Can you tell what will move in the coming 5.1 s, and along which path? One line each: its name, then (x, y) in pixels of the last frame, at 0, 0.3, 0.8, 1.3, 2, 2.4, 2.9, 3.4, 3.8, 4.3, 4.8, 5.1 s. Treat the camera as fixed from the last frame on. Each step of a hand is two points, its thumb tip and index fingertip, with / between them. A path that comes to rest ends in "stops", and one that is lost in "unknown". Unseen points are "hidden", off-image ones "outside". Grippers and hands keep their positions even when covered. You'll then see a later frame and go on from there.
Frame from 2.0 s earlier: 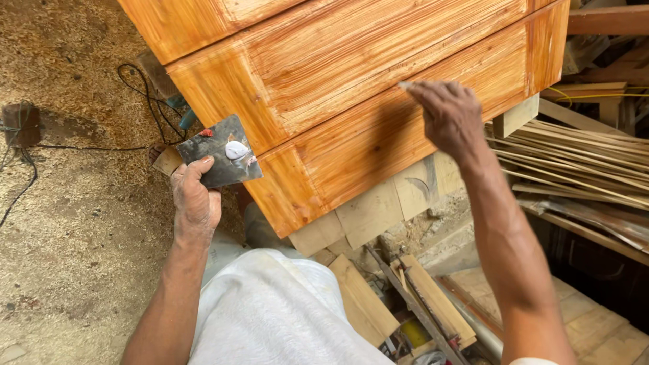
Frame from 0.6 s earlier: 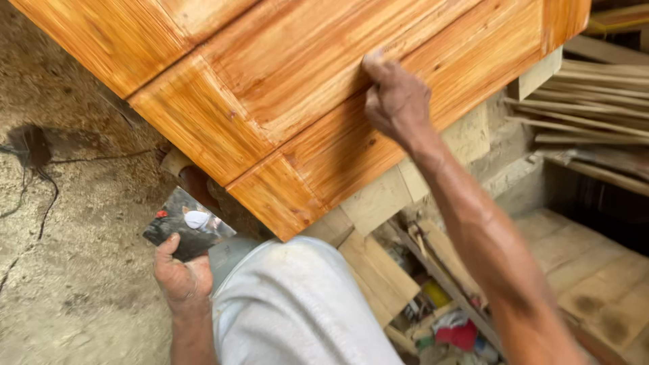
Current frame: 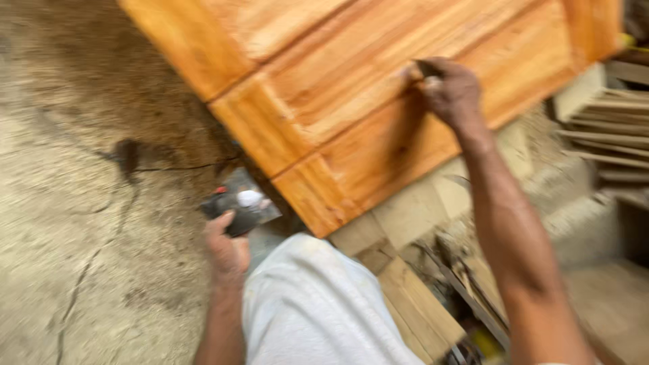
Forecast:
metal plate with putty blob: (240, 204) (233, 203) (207, 155) (83, 122) outside outside outside outside outside hidden hidden hidden
flat metal scraper blade: (427, 69) (385, 90) (285, 146) (233, 134) (151, 114) (56, 92) outside outside hidden hidden hidden hidden
left hand: (224, 213)/(226, 195) (222, 213)/(226, 195) (196, 164)/(204, 150) (66, 131)/(82, 116) outside outside outside outside outside unknown
right hand: (430, 79)/(420, 63) (389, 98)/(378, 84) (295, 153)/(291, 130) (161, 161)/(132, 140) (152, 115)/(156, 96) (66, 96)/(43, 58) outside outside unknown

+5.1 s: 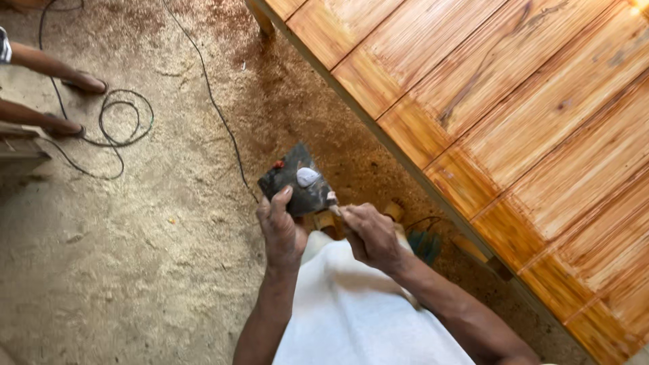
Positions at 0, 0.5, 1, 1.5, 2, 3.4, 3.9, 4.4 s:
metal plate with putty blob: (297, 181) (300, 196) (255, 173) (276, 95) (269, 42) (272, 84) (265, 87) (274, 67)
flat metal scraper blade: (342, 217) (351, 238) (368, 201) (377, 128) (340, 48) (293, 81) (285, 82) (294, 61)
left hand: (284, 196)/(287, 181) (294, 200)/(296, 177) (241, 178)/(245, 163) (268, 106)/(273, 107) (263, 47)/(268, 55) (264, 82)/(264, 85) (258, 82)/(254, 84) (266, 63)/(265, 66)
right hand: (348, 233)/(350, 225) (342, 225)/(356, 208) (366, 197)/(380, 195) (378, 123)/(382, 119) (340, 46)/(341, 37) (308, 58)/(312, 80) outside outside

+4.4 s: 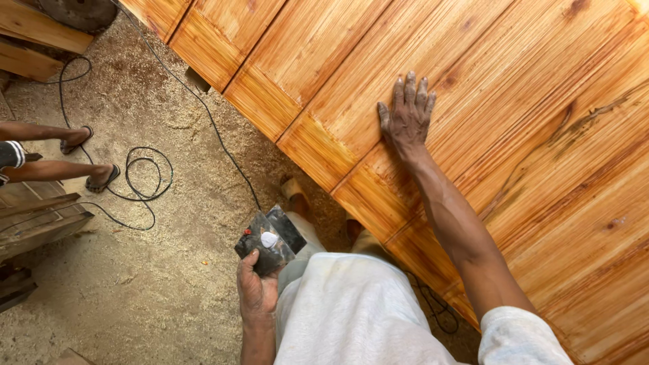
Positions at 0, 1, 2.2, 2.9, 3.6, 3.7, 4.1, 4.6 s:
metal plate with putty blob: (265, 244) (219, 104) (198, 84) (223, 34) (273, 124) (271, 129) (290, 154) (276, 153)
flat metal scraper blade: (285, 230) (245, 102) (223, 82) (255, 29) (318, 155) (300, 181) (348, 189) (329, 204)
left hand: (255, 253)/(257, 238) (207, 98)/(222, 91) (183, 80)/(198, 80) (210, 29)/(221, 21) (262, 128)/(273, 113) (256, 130)/(268, 112) (271, 152)/(281, 139) (263, 159)/(278, 145)
right hand: (379, 105)/(400, 80) (370, 35)/(396, 13) outside (272, 24)/(268, 25) (319, 163)/(325, 149) (311, 171)/(319, 159) (341, 224)/(368, 201) (328, 221)/(350, 210)

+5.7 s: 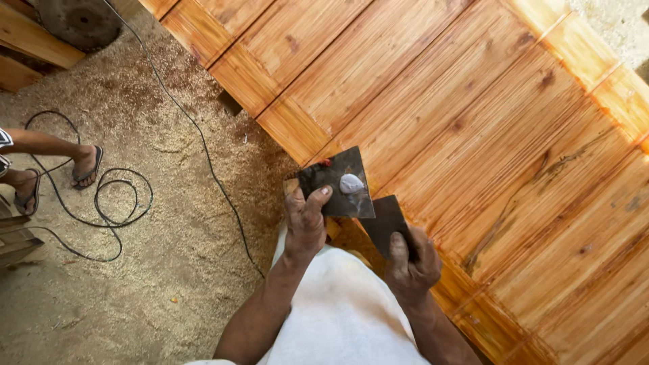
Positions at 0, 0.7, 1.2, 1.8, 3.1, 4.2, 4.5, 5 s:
metal plate with putty blob: (337, 185) (367, 218) (380, 238) (359, 254) (143, 332) (161, 308) (163, 308) (218, 275)
flat metal scraper blade: (388, 228) (408, 250) hidden hidden (203, 324) (373, 273) (381, 253) (351, 293)
left hand: (325, 187)/(330, 170) (361, 216)/(374, 207) (367, 225)/(378, 213) (343, 245)/(354, 229) (127, 343)/(143, 321) (148, 320)/(151, 300) (150, 320)/(155, 302) (202, 283)/(212, 263)
right hand: (384, 235)/(391, 227) (412, 245)/(407, 227) (405, 264)/(410, 233) (402, 271)/(398, 242) (202, 321)/(200, 309) (371, 263)/(371, 263) (382, 237)/(377, 233) (352, 289)/(351, 282)

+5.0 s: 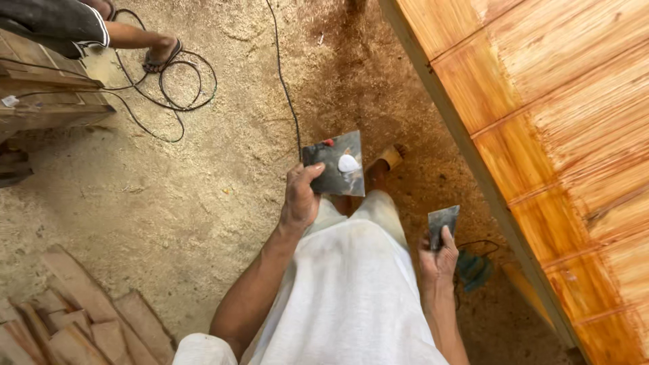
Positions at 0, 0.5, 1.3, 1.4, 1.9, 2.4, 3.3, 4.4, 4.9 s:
metal plate with putty blob: (335, 165) (299, 192) (343, 180) (345, 179) (338, 187) (336, 185) (333, 178) (336, 177) (330, 172)
flat metal scraper blade: (442, 225) (453, 199) (425, 214) (408, 198) (374, 184) (373, 187) (408, 151) (370, 164) (396, 190)
left hand: (319, 169)/(328, 151) (287, 195)/(294, 183) (332, 180)/(342, 180) (335, 177)/(343, 183) (326, 183)/(337, 186) (324, 180)/(334, 183) (318, 181)/(333, 186) (317, 177)/(340, 164) (313, 171)/(322, 165)
right hand: (445, 221)/(443, 214) (456, 185)/(457, 182) (421, 216)/(442, 198) (424, 211)/(411, 203) (390, 213)/(351, 201) (391, 216)/(354, 206) (416, 177)/(395, 173) (394, 181)/(382, 168) (409, 205)/(404, 188)

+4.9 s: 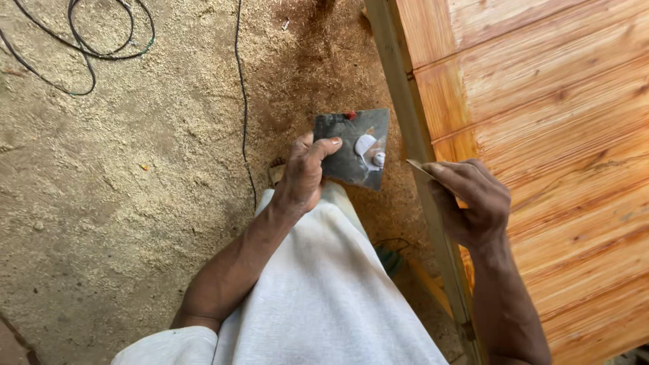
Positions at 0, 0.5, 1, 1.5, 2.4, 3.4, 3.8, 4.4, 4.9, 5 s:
metal plate with putty blob: (352, 147) (386, 156) (396, 158) (397, 155) (393, 156) (419, 155) (403, 147) (398, 146) (404, 154) (404, 152)
flat metal scraper blade: (424, 170) (451, 165) (454, 168) (455, 167) (454, 173) (479, 161) (447, 172) (445, 161) (483, 169) (469, 169)
left hand: (335, 143)/(344, 139) (370, 146)/(377, 144) (385, 152)/(396, 151) (386, 149)/(388, 154) (384, 149)/(397, 147) (410, 153)/(426, 135) (388, 149)/(399, 135) (383, 140)/(390, 142) (390, 147)/(394, 156) (388, 148)/(393, 159)
right hand: (432, 185)/(435, 169) (437, 198)/(429, 187) (439, 199)/(430, 187) (438, 195)/(431, 184) (434, 191)/(427, 183) (460, 186)/(454, 171) (438, 199)/(424, 185) (432, 184)/(427, 173) (451, 193)/(455, 189) (446, 192)/(445, 191)

